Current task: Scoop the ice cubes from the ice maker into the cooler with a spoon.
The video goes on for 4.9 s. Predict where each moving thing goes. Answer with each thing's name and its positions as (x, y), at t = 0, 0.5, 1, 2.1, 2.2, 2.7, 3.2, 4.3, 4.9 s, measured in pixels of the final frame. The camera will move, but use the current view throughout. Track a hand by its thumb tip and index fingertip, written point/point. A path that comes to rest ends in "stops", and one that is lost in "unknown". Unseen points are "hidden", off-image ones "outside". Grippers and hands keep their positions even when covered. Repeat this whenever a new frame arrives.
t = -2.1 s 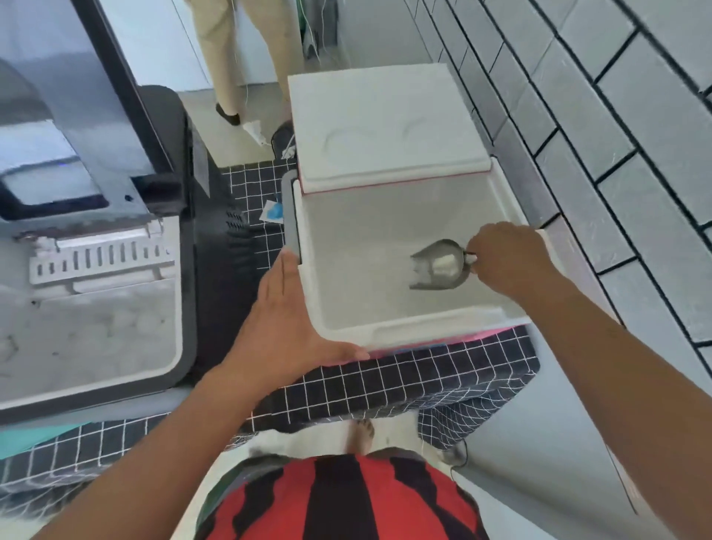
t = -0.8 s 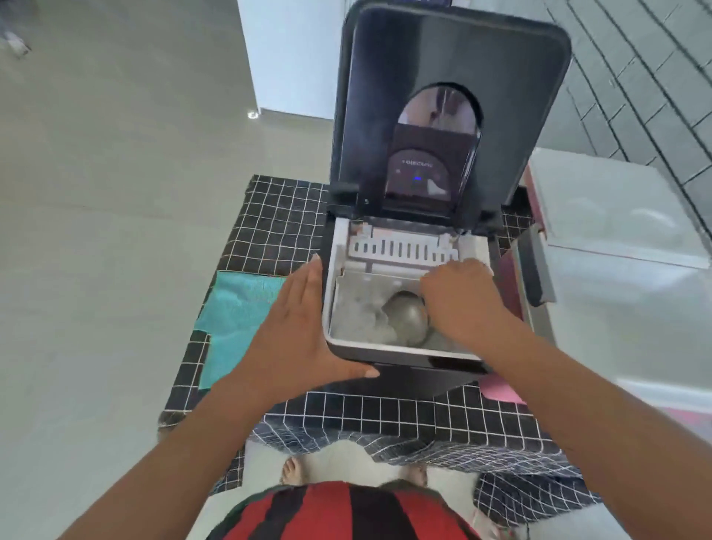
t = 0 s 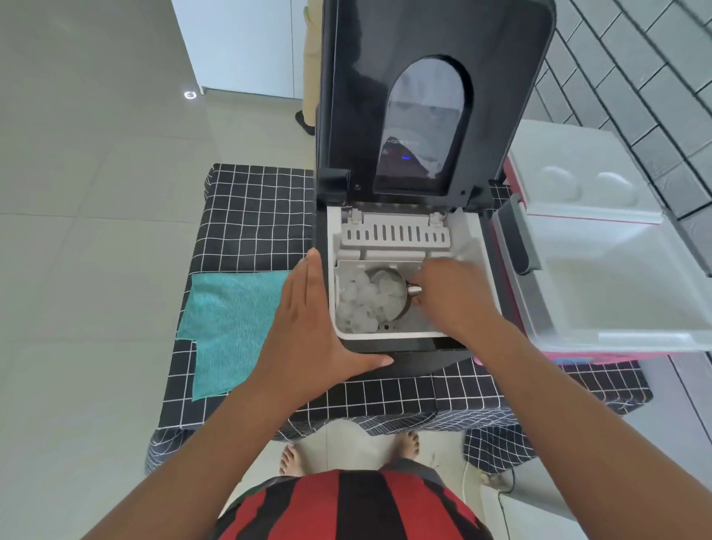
metal ice scoop: (386, 295) (401, 288) (410, 286) (636, 265) (638, 276) (597, 288) (602, 249) hidden (400, 310)
scoopful of ice cubes: (369, 298) (384, 293) (389, 293) (678, 259) (677, 272) hidden hidden hidden hidden
scoopful of ice cubes: hidden hidden hidden hidden hidden hidden hidden (380, 311) (364, 309)
left hand: (396, 360)/(319, 245) (397, 363)/(318, 246) (391, 358)/(310, 244) (650, 333)/(557, 219) (639, 329)/(540, 231) (622, 346)/(528, 256) (633, 309)/(566, 229) (404, 352)/(318, 246) (401, 350)/(316, 244)
right hand: (423, 285)/(417, 284) (435, 291)/(427, 277) (446, 290)/(441, 270) (675, 287)/(670, 280) (675, 292)/(672, 284) (639, 301)/(634, 308) (638, 270)/(635, 271) (447, 276)/(446, 281) (417, 314)/(421, 308)

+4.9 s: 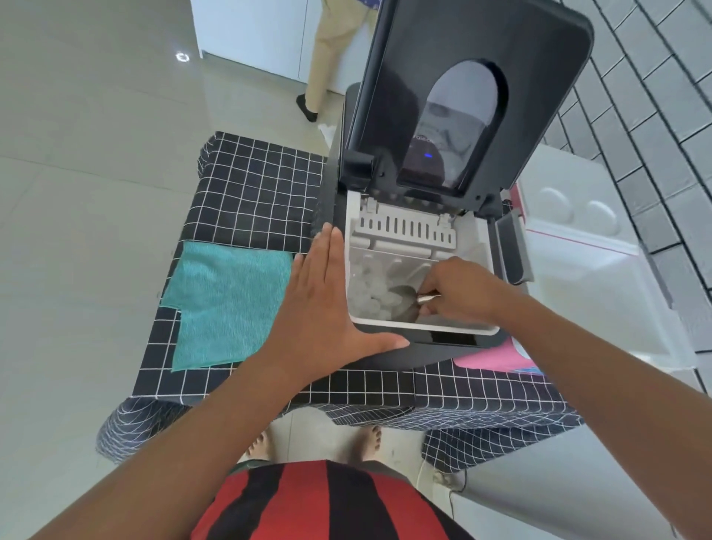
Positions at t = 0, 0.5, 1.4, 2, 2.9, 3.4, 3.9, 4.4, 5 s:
metal ice scoop: (400, 303) (391, 290) (426, 280) (473, 274) (597, 308) (606, 289) (570, 242) (503, 271) (433, 301)
scoopful of ice cubes: (373, 296) (380, 286) (416, 279) (483, 274) (622, 307) hidden hidden hidden hidden
left hand: (411, 339)/(335, 226) (412, 339)/(337, 224) (413, 342)/(338, 226) (476, 330)/(398, 207) (602, 353)/(549, 259) (602, 352)/(549, 261) (523, 312)/(436, 217) (408, 351)/(337, 226) (396, 349)/(338, 227)
right hand: (417, 308)/(421, 303) (416, 292)/(417, 282) (458, 302)/(460, 282) (506, 298)/(506, 282) (621, 316)/(623, 318) (637, 301)/(640, 308) (611, 255)/(606, 259) (455, 269)/(454, 281) (452, 297)/(480, 291)

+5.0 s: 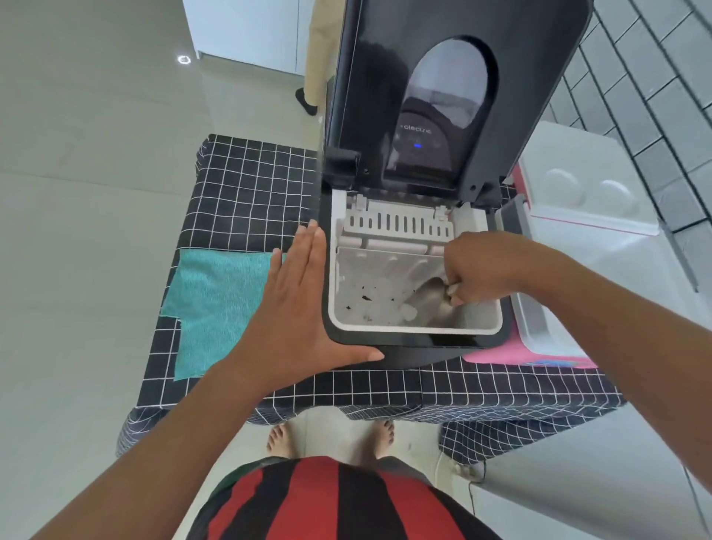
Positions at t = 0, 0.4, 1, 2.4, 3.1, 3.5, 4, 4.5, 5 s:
metal ice scoop: (429, 301) (414, 299) (393, 312) (377, 289) (391, 277) (408, 271) (431, 266) (598, 270) (619, 298)
scoopful of ice cubes: (384, 303) (381, 302) (368, 302) (367, 286) (375, 279) (391, 274) (425, 268) (628, 269) (643, 297)
left hand: (387, 356)/(321, 229) (393, 347)/(323, 222) (392, 349)/(325, 224) (394, 349)/(325, 224) (393, 351)/(326, 222) (394, 350)/(325, 223) (405, 338)/(329, 214) (627, 316)/(556, 204) (620, 349)/(541, 255)
right hand: (451, 295)/(479, 288) (439, 285)/(445, 285) (415, 303)/(436, 311) (412, 292)/(399, 279) (430, 286)/(419, 276) (452, 284)/(438, 268) (463, 284)/(462, 267) (624, 294)/(644, 286) (652, 305)/(655, 307)

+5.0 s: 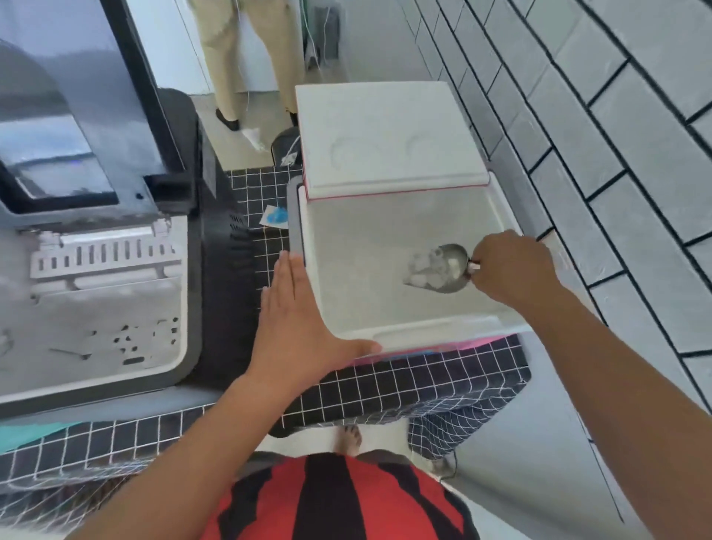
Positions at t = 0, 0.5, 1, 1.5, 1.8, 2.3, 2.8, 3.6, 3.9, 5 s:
metal ice scoop: (443, 268) (426, 244) (208, 235) (38, 318) hidden hidden hidden (105, 360) (115, 346) (108, 332)
left hand: (384, 344)/(292, 248) (374, 326)/(293, 235) (98, 327)/outside outside outside outside outside outside outside outside
right hand: (478, 269)/(483, 271) (466, 249)/(473, 258) (263, 240)/(269, 248) (75, 282)/(56, 309) (111, 307)/(98, 321) (105, 315)/(102, 328) (112, 310)/(89, 328) (120, 353)/(141, 352) (132, 351)/(150, 350) (136, 330)/(136, 333)

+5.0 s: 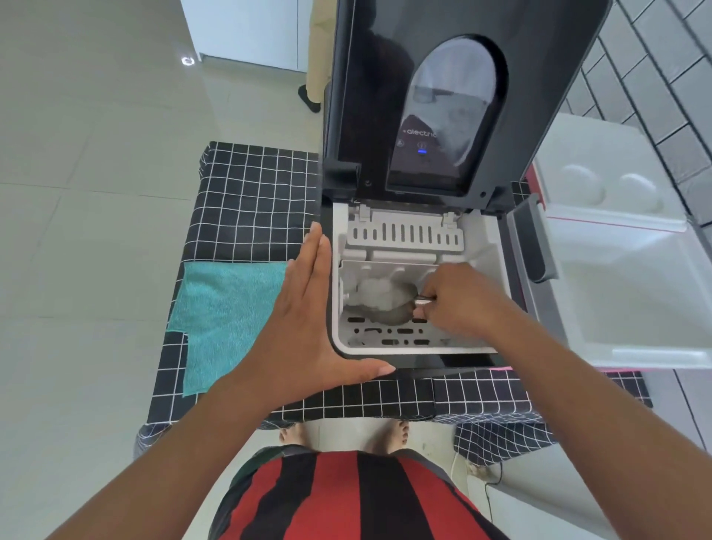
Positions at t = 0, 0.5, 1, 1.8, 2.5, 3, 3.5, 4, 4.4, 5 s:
metal ice scoop: (388, 303) (380, 303) (387, 293) (415, 272) (629, 270) (656, 300) (654, 272) (537, 254) (486, 270) (417, 292)
scoopful of ice cubes: (379, 294) (369, 301) (373, 296) (401, 276) (612, 269) (645, 304) hidden hidden hidden hidden
left hand: (395, 370)/(327, 235) (393, 368)/(327, 236) (394, 370)/(327, 235) (394, 374)/(326, 233) (634, 375)/(554, 227) (641, 365)/(565, 265) (653, 352)/(573, 260) (496, 327)/(392, 237) (408, 375)/(332, 243) (396, 370)/(324, 246)
right hand: (416, 306)/(423, 309) (416, 313)/(416, 312) (426, 300)/(419, 294) (458, 289)/(448, 265) (667, 300)/(681, 282) (694, 308)/(696, 311) (695, 286)/(698, 290) (589, 254)/(588, 263) (475, 281)/(481, 290) (471, 287)/(459, 291)

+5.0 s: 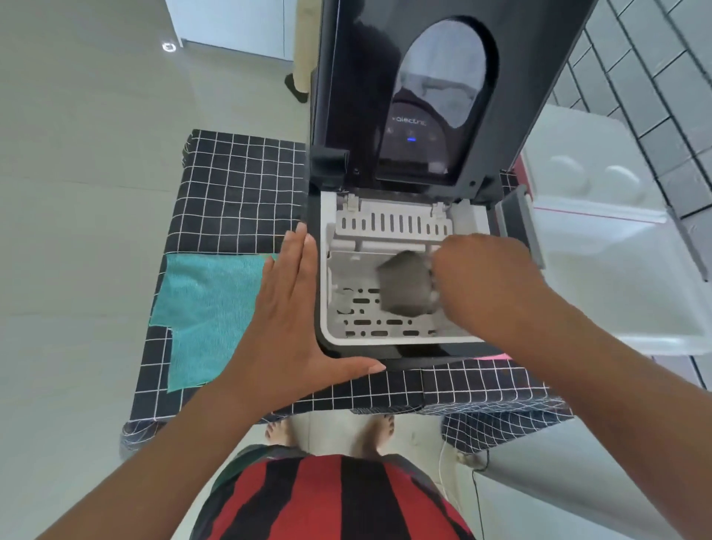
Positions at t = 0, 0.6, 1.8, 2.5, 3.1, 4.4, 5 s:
metal ice scoop: (407, 283) (413, 290) (368, 310) (396, 297) (519, 264) (628, 247) (480, 289)
scoopful of ice cubes: (343, 303) (343, 303) (359, 315) (396, 298) (581, 275) hidden hidden
left hand: (386, 360)/(312, 236) (386, 360)/(311, 237) (385, 360)/(312, 239) (386, 364)/(314, 238) (498, 320)/(430, 194) (659, 310)/(584, 210) (409, 362)/(326, 225)
right hand: (461, 277)/(449, 281) (455, 287)/(453, 285) (402, 314)/(405, 311) (440, 308)/(435, 291) (556, 295)/(561, 281) (671, 264)/(668, 262) (484, 307)/(534, 297)

